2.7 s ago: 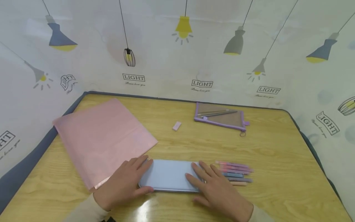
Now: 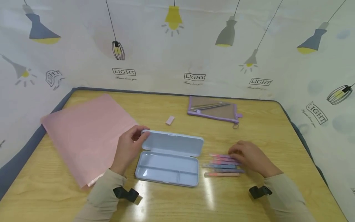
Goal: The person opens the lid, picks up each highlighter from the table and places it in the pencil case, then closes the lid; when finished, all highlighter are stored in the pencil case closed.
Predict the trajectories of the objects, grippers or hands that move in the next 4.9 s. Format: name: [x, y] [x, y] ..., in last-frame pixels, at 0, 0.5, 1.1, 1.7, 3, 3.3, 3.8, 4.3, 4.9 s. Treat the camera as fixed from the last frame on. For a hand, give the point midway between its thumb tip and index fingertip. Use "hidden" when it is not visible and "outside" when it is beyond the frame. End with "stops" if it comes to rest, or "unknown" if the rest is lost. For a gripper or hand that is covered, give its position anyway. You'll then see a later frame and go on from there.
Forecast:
pink highlighter: [225, 156] [224, 155] [188, 164] [177, 165] stops
pink highlighter: [226, 160] [226, 160] [226, 160] [226, 160] [229, 158] [228, 156] [200, 156] [182, 161] [177, 162]
right hand: [228, 153] [228, 152] [194, 161] [183, 161] [229, 156] [228, 154] [202, 154] [184, 159] [180, 160]

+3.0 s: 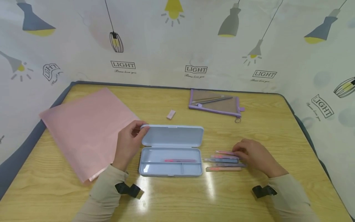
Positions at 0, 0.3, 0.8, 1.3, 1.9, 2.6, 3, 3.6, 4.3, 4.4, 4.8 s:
pink highlighter: [231, 154] [230, 152] [202, 152] [182, 157] stops
pink highlighter: [225, 157] [225, 157] [225, 157] [225, 157] [225, 157] [225, 157] [225, 157] [226, 159] [223, 153] [220, 151] [186, 156]
right hand: [231, 151] [230, 150] [204, 149] [185, 154] [181, 155] [216, 147] [229, 153] [228, 154] [225, 150] [222, 150] [196, 153]

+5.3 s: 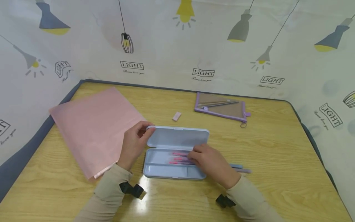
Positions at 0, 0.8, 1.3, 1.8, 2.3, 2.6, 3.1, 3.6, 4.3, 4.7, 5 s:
blue highlighter: [236, 166] [236, 166] [236, 166] [236, 166] [226, 167] [225, 166] [223, 161] [197, 157] [185, 156] stops
right hand: [189, 157] [189, 158] [213, 158] [230, 160] [229, 160] [229, 162] [226, 158] [204, 155] [190, 154] stops

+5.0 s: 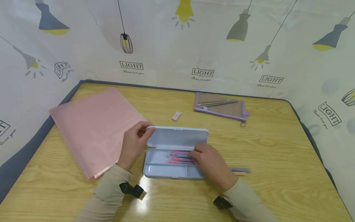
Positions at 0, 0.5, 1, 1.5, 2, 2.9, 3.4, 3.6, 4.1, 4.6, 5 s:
gray-purple highlighter: [239, 170] [239, 170] [239, 170] [233, 169] [228, 163] [168, 171] [162, 174] [162, 174] [167, 174] stops
orange highlighter: [240, 173] [240, 173] [240, 173] [240, 173] [240, 173] [240, 173] [240, 173] [240, 173] [240, 173] [240, 173] [225, 171]
right hand: [190, 154] [216, 154] [237, 163] [235, 165] [232, 161] [175, 167] [167, 171] [168, 171] [189, 162] [228, 163] [232, 165]

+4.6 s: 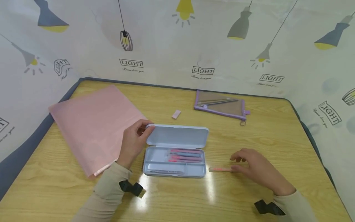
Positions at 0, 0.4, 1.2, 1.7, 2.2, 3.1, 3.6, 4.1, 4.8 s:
light blue pencil case: [175, 152] [175, 152] [176, 152] [175, 151] [175, 151] [175, 152] [176, 152] [175, 152] [176, 164]
orange highlighter: [224, 170] [225, 170] [224, 169] [206, 165] [178, 165] [164, 168] [167, 169] stops
left hand: [156, 125] [156, 125] [156, 125] [156, 125] [156, 125] [156, 125] [156, 125] [156, 126] [154, 145]
right hand: [227, 162] [231, 164] [231, 166] [215, 162] [185, 162] [171, 167] [185, 154] [204, 129] [201, 146]

